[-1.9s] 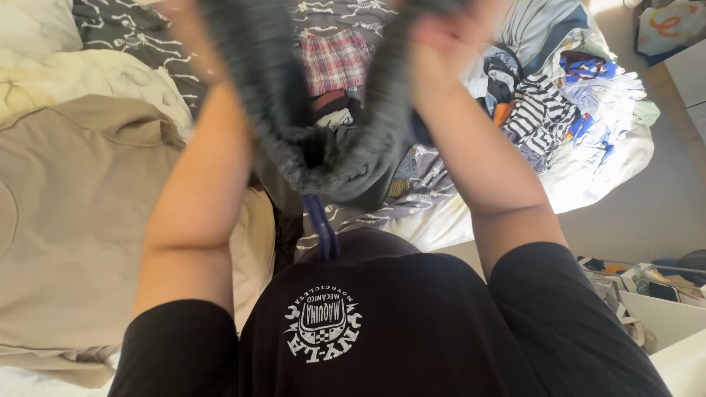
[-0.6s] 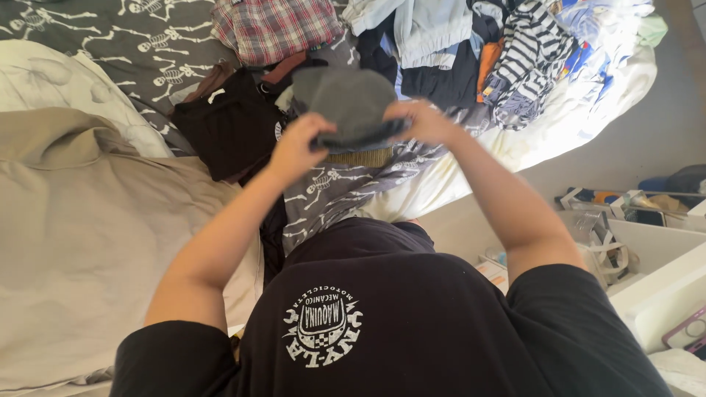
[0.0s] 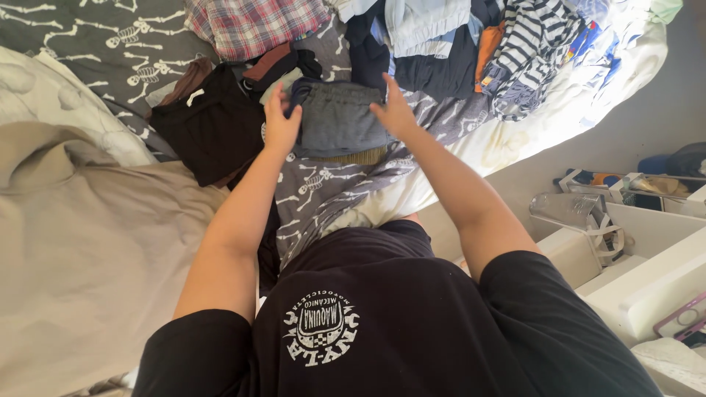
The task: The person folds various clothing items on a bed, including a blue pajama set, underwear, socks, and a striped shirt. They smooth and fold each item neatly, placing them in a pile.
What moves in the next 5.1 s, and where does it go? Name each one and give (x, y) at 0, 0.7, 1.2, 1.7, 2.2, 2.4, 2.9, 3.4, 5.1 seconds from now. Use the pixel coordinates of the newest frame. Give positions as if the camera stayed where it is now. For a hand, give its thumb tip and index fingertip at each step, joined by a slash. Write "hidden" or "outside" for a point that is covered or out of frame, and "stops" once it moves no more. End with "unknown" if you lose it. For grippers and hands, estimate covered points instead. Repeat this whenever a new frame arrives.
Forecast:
dark grey shorts: (340, 117) (302, 101) stops
blue Christmas pajama shirt: (601, 24) (601, 24) (601, 24) (601, 24) outside outside outside outside outside
light blue inside-out pajama bottoms: (596, 53) (596, 53) (596, 53) (596, 53) (596, 53) (596, 53) (596, 53) outside (367, 188)
left hand: (301, 109)/(285, 86) (325, 146)/(324, 117) (388, 105)/(390, 91) (445, 65)/(448, 54) (454, 45)/(457, 40) (451, 45)/(454, 40) (434, 54)/(436, 50) outside outside
right hand: (368, 108)/(379, 79) (346, 144)/(336, 117) (457, 69)/(464, 50) (501, 27)/(514, 13) (506, 23)/(511, 1) (506, 22)/outside (509, 21)/(515, 9) outside (312, 58)/(287, 37)

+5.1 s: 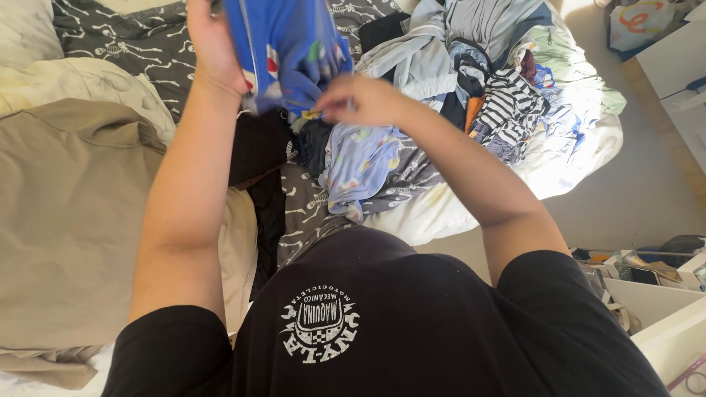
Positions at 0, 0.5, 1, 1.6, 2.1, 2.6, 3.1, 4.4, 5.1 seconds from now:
blue Christmas pajama shirt: (287, 53) (285, 76) (303, 70) (341, 133) (320, 99) (332, 92) (323, 101) (329, 87) (326, 84)
right hand: (332, 118)/(317, 101) (343, 84)/(346, 68) outside/(370, 10) (362, 101)/(354, 84) (343, 91)/(327, 83) (377, 44)/(342, 42) (376, 155)/(388, 137) outside/(382, 3) (389, 37)/(368, 52)

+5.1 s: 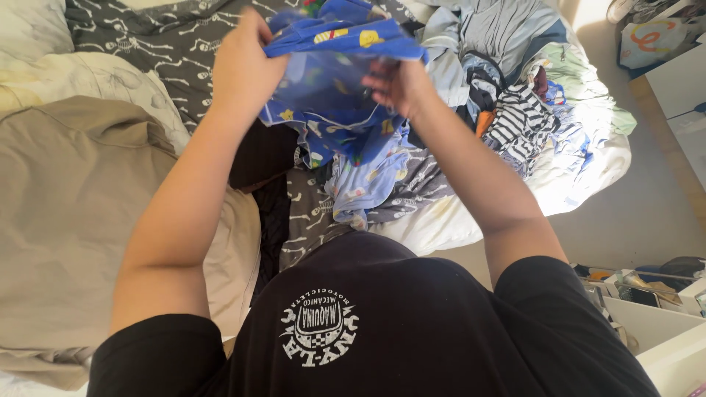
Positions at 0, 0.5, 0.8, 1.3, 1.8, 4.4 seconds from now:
blue Christmas pajama shirt: (336, 77) (346, 71) (366, 79) (355, 86) (305, 83) (350, 88)
left hand: (287, 49)/(268, 34) (392, 139)/(399, 106) (295, 47)/(277, 26) (276, 51)/(311, 52) (129, 14)/outside (335, 76)/(333, 51)
right hand: (400, 36)/(378, 50) (388, 35)/(344, 39) (423, 32)/(370, 37) (426, 12)/(383, 12) (428, 8)/(413, 11) (337, 18)/(341, 11)

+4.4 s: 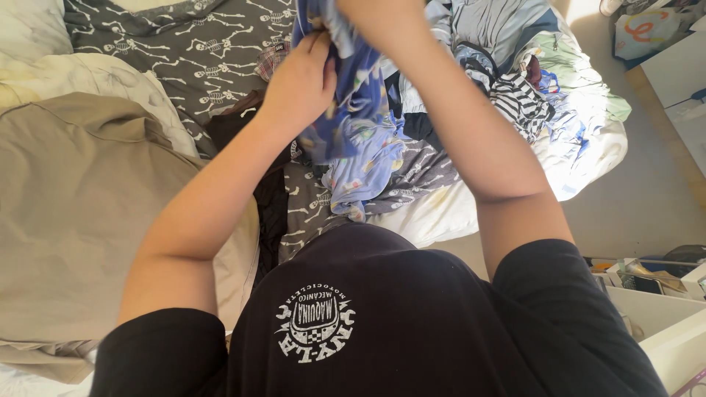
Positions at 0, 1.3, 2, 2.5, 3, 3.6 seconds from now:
blue Christmas pajama shirt: (347, 83) (297, 107) (341, 104) (349, 111) (301, 115) (338, 109)
left hand: (332, 71)/(330, 45) (252, 26)/(290, 20) (338, 112)/(356, 108) (338, 62)/(345, 53) (320, 24)/(315, 54) (328, 76)/(318, 78)
right hand: (333, 11)/(337, 4) (327, 119)/(311, 115) (344, 84)/(326, 76) (374, 63)/(353, 59) (408, 36)/(401, 26) (383, 29)/(351, 48)

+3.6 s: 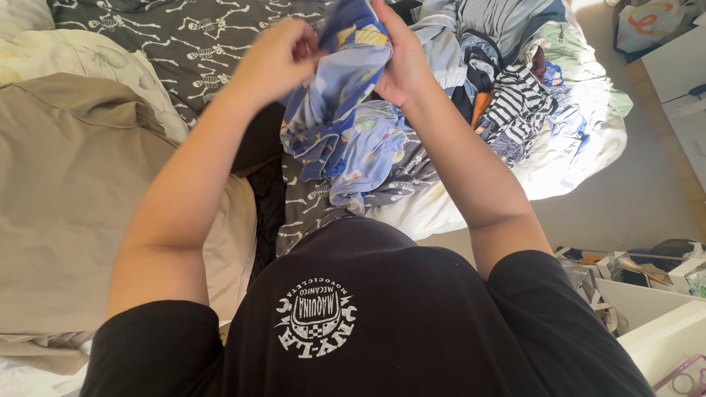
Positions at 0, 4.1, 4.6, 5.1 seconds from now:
blue Christmas pajama shirt: (334, 88) (485, 105) (415, 142) (367, 167)
left hand: (324, 53)/(313, 56) (371, 41)/(348, 61) (240, 125)/(244, 115) unknown
right hand: (382, 3)/(348, 23) (530, 36)/(514, 38) unknown

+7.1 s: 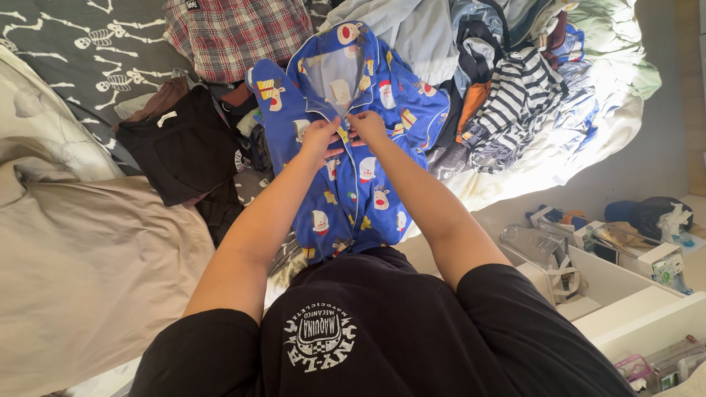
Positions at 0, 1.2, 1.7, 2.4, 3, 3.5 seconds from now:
blue Christmas pajama shirt: (347, 154) (348, 157) (351, 146) (346, 144) (341, 172) (339, 180)
left hand: (335, 118)/(336, 125) (343, 124)/(343, 124) (346, 108)/(349, 106) (333, 101)/(329, 94) (287, 83)/(288, 78) (307, 112)/(292, 99)
right hand: (346, 116)/(351, 123) (347, 118)/(348, 123) (345, 107)/(346, 103) (355, 101)/(361, 101) (361, 91)/(368, 67) (354, 92)/(361, 79)

